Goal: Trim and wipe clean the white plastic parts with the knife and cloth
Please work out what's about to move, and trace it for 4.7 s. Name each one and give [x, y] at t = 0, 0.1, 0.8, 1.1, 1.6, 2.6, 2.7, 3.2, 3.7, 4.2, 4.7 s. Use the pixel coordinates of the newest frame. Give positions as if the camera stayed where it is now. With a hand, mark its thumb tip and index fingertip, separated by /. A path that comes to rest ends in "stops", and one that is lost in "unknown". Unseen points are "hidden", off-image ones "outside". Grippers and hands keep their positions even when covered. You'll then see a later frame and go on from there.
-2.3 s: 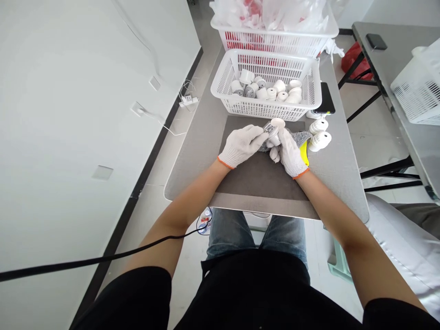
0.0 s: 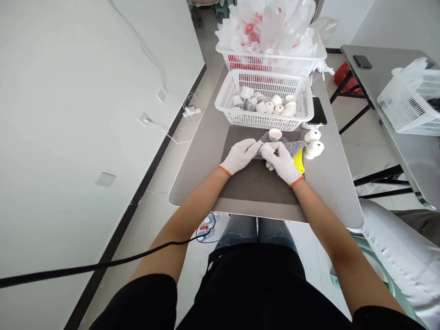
left hand: [258, 143]/[251, 154] [258, 142]/[251, 154] [257, 141]/[251, 148] [257, 141]/[252, 148] [258, 139]/[250, 150] [256, 141]/[254, 149] [256, 141]/[255, 149] [255, 140]/[259, 144] [255, 137]/[259, 148] [249, 128]/[258, 147] [259, 140]/[255, 148]
right hand: [259, 152]/[266, 151] [258, 155]/[265, 149] [257, 145]/[264, 153] [257, 148]/[265, 151] [258, 153]/[264, 144] [258, 150]/[265, 144] [259, 151]/[264, 144] [260, 144]/[264, 146] [263, 141]/[266, 146] [260, 148]/[268, 145] [264, 139]/[267, 146]

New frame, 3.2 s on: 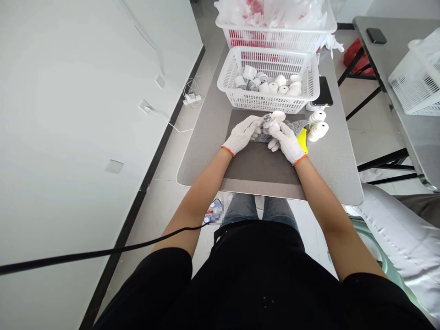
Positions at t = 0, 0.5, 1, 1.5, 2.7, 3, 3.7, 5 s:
white plastic socket body with grey insert: [271, 124] [269, 123] [272, 126] [269, 126] [266, 132] [266, 135] [267, 136] [263, 131]
left hand: [259, 121]/[263, 125] [258, 118]/[262, 129] [252, 107]/[261, 128] [263, 121]/[259, 130] [267, 141]/[265, 130] [266, 144]/[268, 123] [266, 145]/[269, 125] [265, 139]/[266, 123]
right hand: [264, 124]/[268, 128] [267, 121]/[269, 128] [263, 130]/[272, 126] [267, 119]/[270, 128] [263, 135]/[262, 121] [265, 134]/[263, 131] [265, 135]/[263, 134] [259, 141]/[263, 122]

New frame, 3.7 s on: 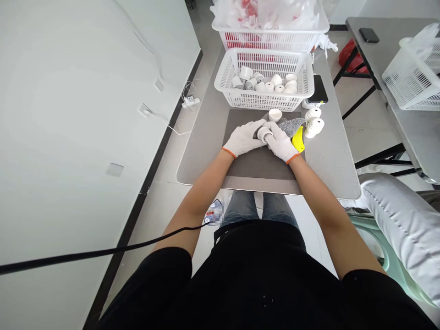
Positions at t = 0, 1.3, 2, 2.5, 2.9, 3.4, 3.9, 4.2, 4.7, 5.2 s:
white plastic socket body with grey insert: [264, 134] [260, 129] [259, 129] [263, 124] [264, 123] [260, 120] [263, 126] [262, 127] [262, 126] [260, 121]
left hand: [263, 143]/[265, 123] [262, 137]/[262, 121] [253, 118]/[256, 124] [260, 127]/[260, 123] [259, 123]/[259, 126] [259, 127]/[257, 124] [263, 129]/[260, 128] [263, 138]/[262, 127] [260, 136]/[259, 126] [255, 117]/[253, 128]
right hand: [261, 132]/[260, 132] [256, 138]/[260, 121] [255, 138]/[257, 126] [269, 118]/[264, 120] [259, 126]/[262, 126] [262, 118]/[262, 133] [266, 119]/[263, 126] [266, 121]/[264, 119] [267, 119]/[265, 132] [255, 135]/[261, 127]

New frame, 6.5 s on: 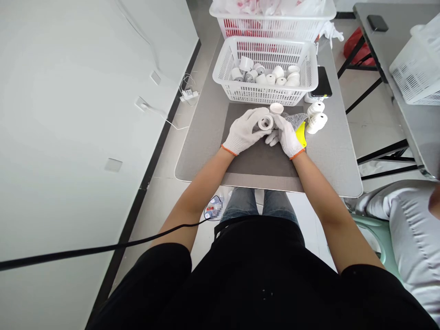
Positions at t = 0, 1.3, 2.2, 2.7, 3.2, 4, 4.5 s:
white plastic socket body with grey insert: [265, 122] [269, 128] [269, 129] [269, 130] [265, 124] [262, 121] [260, 122]
left hand: [268, 132]/[265, 111] [266, 136]/[270, 118] [265, 136]/[269, 119] [266, 137]/[271, 120] [265, 134]/[267, 113] [264, 131]/[261, 111] [262, 131]/[262, 116]
right hand: [271, 115]/[261, 119] [264, 125]/[263, 126] [265, 127]/[261, 124] [264, 128]/[262, 127] [269, 115]/[261, 118] [271, 119]/[267, 114] [265, 123]/[264, 108]

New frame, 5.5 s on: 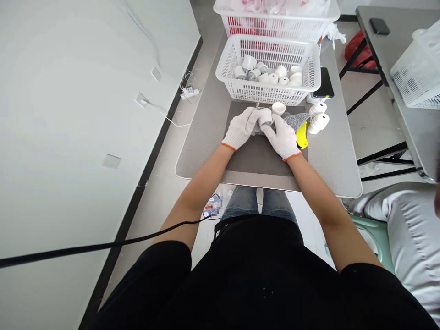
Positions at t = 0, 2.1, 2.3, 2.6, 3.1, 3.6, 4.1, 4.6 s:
white plastic socket body with grey insert: [265, 117] [271, 122] [263, 123] [251, 114] [256, 110] stops
white plastic domed cap: [278, 108] [278, 108] [278, 108] [276, 111] [272, 115] [271, 122] stops
left hand: [255, 117]/[259, 115] [261, 132]/[266, 113] [264, 131]/[261, 119] [255, 119]/[249, 108] [260, 123]/[255, 105] [272, 135]/[269, 114] [269, 133]/[268, 114] [268, 129]/[265, 124]

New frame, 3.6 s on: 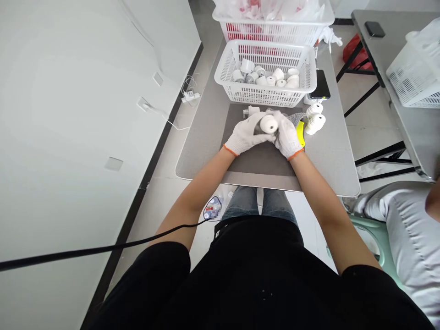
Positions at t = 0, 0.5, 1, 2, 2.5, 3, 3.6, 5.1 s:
white plastic domed cap: [269, 124] [267, 125] [268, 127] [256, 152] [266, 135] [267, 126] [273, 129] [264, 133]
left hand: [270, 137]/[267, 116] [267, 135]/[265, 116] [266, 131]/[263, 126] [257, 127]/[261, 121] [260, 126]/[264, 123] [261, 119]/[268, 116] [270, 129]/[274, 123] [269, 130]/[269, 128]
right hand: [272, 110]/[266, 115] [272, 109]/[267, 113] [268, 112]/[263, 114] [261, 129]/[260, 125] [258, 142]/[257, 120] [263, 137]/[265, 112] [269, 125]/[267, 128] [257, 141]/[257, 119]

